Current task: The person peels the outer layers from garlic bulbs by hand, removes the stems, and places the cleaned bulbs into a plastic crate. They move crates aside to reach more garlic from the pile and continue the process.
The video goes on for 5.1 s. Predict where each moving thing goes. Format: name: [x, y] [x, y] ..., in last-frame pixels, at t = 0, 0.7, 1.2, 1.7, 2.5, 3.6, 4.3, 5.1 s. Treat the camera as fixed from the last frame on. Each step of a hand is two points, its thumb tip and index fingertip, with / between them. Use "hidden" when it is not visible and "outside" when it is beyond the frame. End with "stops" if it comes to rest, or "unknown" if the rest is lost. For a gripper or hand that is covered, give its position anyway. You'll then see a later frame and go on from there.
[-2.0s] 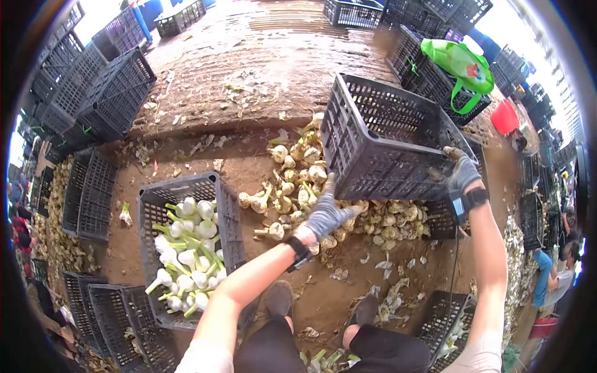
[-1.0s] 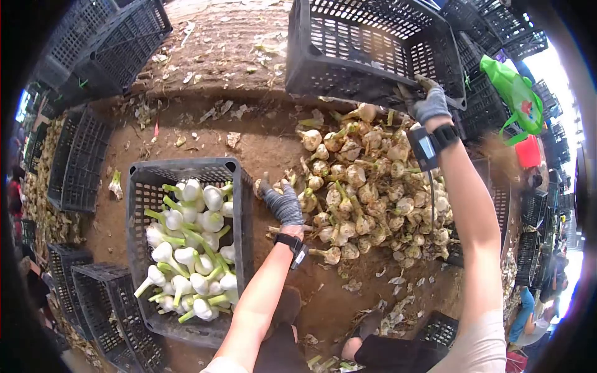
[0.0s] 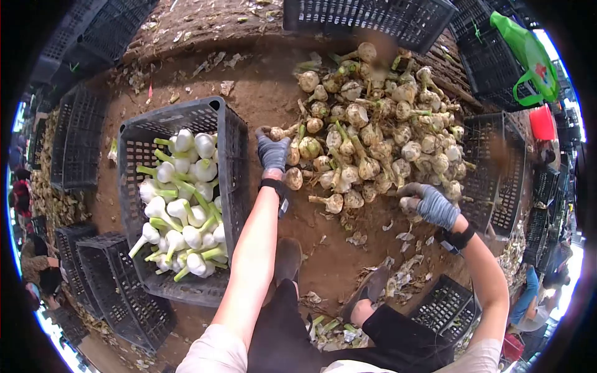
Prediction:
garlic bulb with stem: [276, 135] [441, 225] [423, 224] [412, 249] [416, 265] [404, 257] stops
left hand: [288, 138]/[267, 127] [448, 254]/[449, 207] [430, 244]/[425, 211] [416, 273]/[423, 237] [429, 289]/[426, 257] [415, 257]/[413, 246] [424, 270]/[423, 259] [418, 261]/[422, 236]
right hand: [404, 201]/[401, 196] [549, 287]/[548, 273] [535, 288]/[532, 275] [432, 249]/[426, 236] [437, 276]/[432, 267] [420, 269]/[421, 257] [443, 255]/[437, 250] [422, 262]/[418, 252]

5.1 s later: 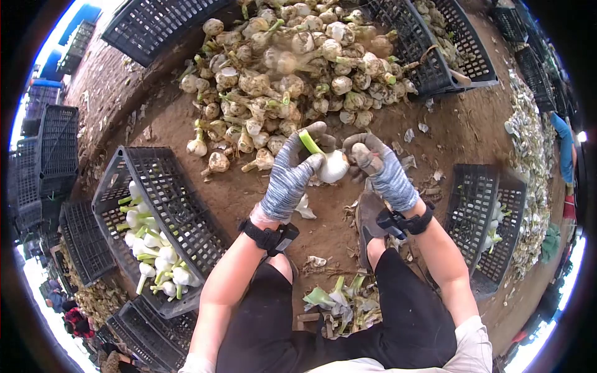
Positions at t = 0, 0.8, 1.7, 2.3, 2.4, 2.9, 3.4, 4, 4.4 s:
garlic bulb with stem: [332, 167] [345, 175] [329, 172] [327, 161] [329, 164] [287, 193] hidden hidden hidden
garlic bulb with stem: [264, 159] [264, 159] [264, 159] [264, 159] [264, 159] [264, 159] [264, 159] [321, 183] [323, 181]
left hand: [325, 157]/[321, 126] [336, 169]/[337, 134] [312, 158]/[318, 135] [306, 157]/[304, 151] [308, 158]/[306, 152] [269, 166]/[285, 173] [259, 176]/[247, 153] [317, 201]/[304, 173] [332, 204]/[314, 163]
right hand: [351, 156]/[345, 149] [349, 179]/[348, 154] [339, 229]/[329, 221] [385, 152]/[369, 141] [368, 162]/[360, 149] [332, 203]/[318, 199] [321, 183]/[315, 183] [332, 169]/[320, 170] [334, 169]/[327, 166]

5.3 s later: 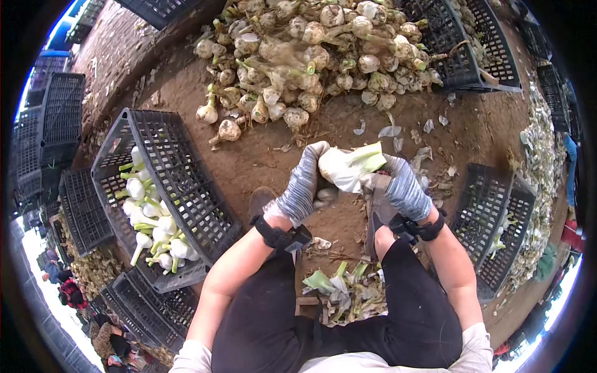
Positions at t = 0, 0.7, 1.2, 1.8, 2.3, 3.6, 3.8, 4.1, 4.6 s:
garlic bulb with stem: [336, 165] [325, 166] [330, 155] [346, 166] [344, 161] [342, 156] [343, 161] [342, 157] [313, 147]
left hand: [322, 142]/[347, 155] [321, 129]/[337, 156] [329, 141]/[333, 141] [327, 138]/[349, 146] [356, 170]/[347, 141] [334, 148]/[337, 135] [339, 155]/[333, 135] [340, 158]/[336, 143] [307, 146]/[317, 137]
right hand: [363, 178]/[356, 165] [347, 180]/[343, 169] [355, 159]/[354, 149] [393, 143]/[376, 133] [374, 157]/[368, 141] [356, 160]/[359, 147] [359, 160]/[358, 146] [360, 160]/[362, 148] [357, 201]/[349, 178]

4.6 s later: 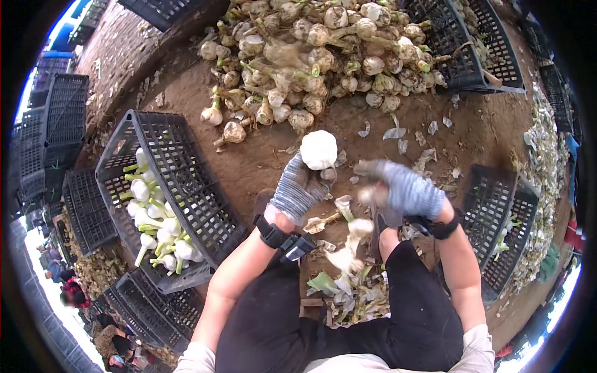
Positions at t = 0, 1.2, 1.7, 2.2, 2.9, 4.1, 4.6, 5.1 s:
garlic bulb with stem: [234, 132] [282, 141] [342, 170] [344, 172] [334, 174] [343, 165] [350, 178] [347, 171]
left hand: [313, 149]/[323, 139] [299, 157]/[280, 129] [341, 188]/[342, 145] [360, 196]/[343, 144] [325, 147]/[346, 172] [330, 166]/[329, 140] [344, 181]/[350, 153] [325, 166]/[331, 144]
right hand: [362, 204]/[354, 181] [348, 161]/[338, 171] [359, 153]/[351, 153] [366, 162]/[357, 155] [366, 183]/[359, 166] [361, 201]/[360, 177] [368, 169]/[365, 163] [375, 216]/[366, 208]

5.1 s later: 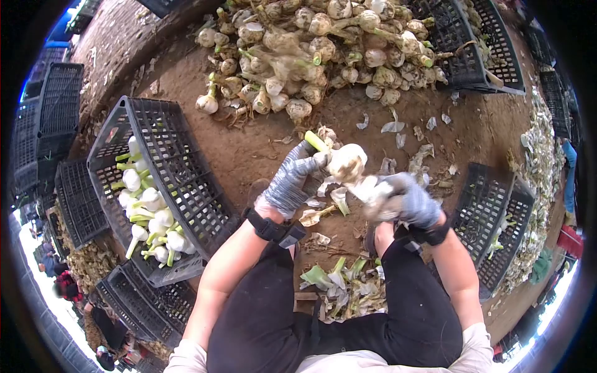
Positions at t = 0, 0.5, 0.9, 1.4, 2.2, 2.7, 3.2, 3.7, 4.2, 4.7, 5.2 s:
garlic bulb with stem: [346, 162] [345, 156] [344, 167] [345, 164] [322, 154] [141, 168] [131, 178] stops
garlic bulb with stem: [207, 104] [207, 104] [207, 104] [207, 104] [207, 104] [207, 104] [206, 101] [295, 127] [345, 147] [330, 147] [350, 157]
left hand: [324, 156]/[331, 134] [327, 151]/[324, 145] [341, 158]/[334, 145] [341, 162]/[334, 151] [310, 155]/[322, 143] [114, 189]/[109, 177] [215, 107]/[192, 94] [307, 143]/[284, 112] [353, 174]/[344, 124] [315, 119]/[341, 146] [362, 156]/[347, 132]
right hand: [375, 209]/[366, 200] [374, 156]/[372, 141] [363, 153]/[359, 145] [369, 161]/[369, 148] [401, 126]/[385, 140] [345, 167]/[347, 156] [353, 192]/[354, 157] [345, 137]/[340, 128] [367, 138]/[361, 132] [366, 161]/[357, 145] [372, 154]/[367, 135]

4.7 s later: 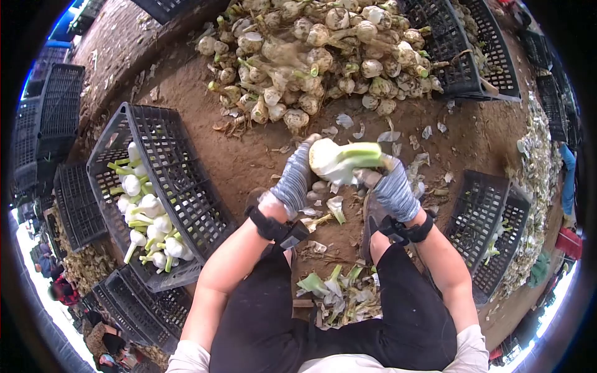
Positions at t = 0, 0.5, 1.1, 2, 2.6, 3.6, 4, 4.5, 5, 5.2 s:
garlic bulb with stem: [326, 158] [346, 167] [343, 186] [338, 183] [338, 184] [204, 181] [110, 197] stops
garlic bulb with stem: [260, 113] [260, 113] [260, 113] [260, 113] [260, 113] [260, 113] [260, 113] [337, 142] [361, 155] [358, 155]
left hand: [311, 130]/[337, 156] [357, 166]/[343, 144] [345, 170]/[348, 160] [316, 170]/[336, 162] [315, 169]/[338, 165] [188, 165]/[181, 146] [264, 117]/[245, 99] [334, 147]/[333, 138] [364, 183]/[346, 131] [367, 180]/[355, 134]
right hand: [361, 172]/[353, 156] [367, 164]/[362, 146] [388, 154]/[375, 158] [358, 164]/[353, 163] [356, 173]/[351, 168] [363, 195]/[361, 181] [352, 186]/[348, 173] [342, 172]/[345, 135] [378, 144]/[369, 140] [379, 144]/[367, 137]

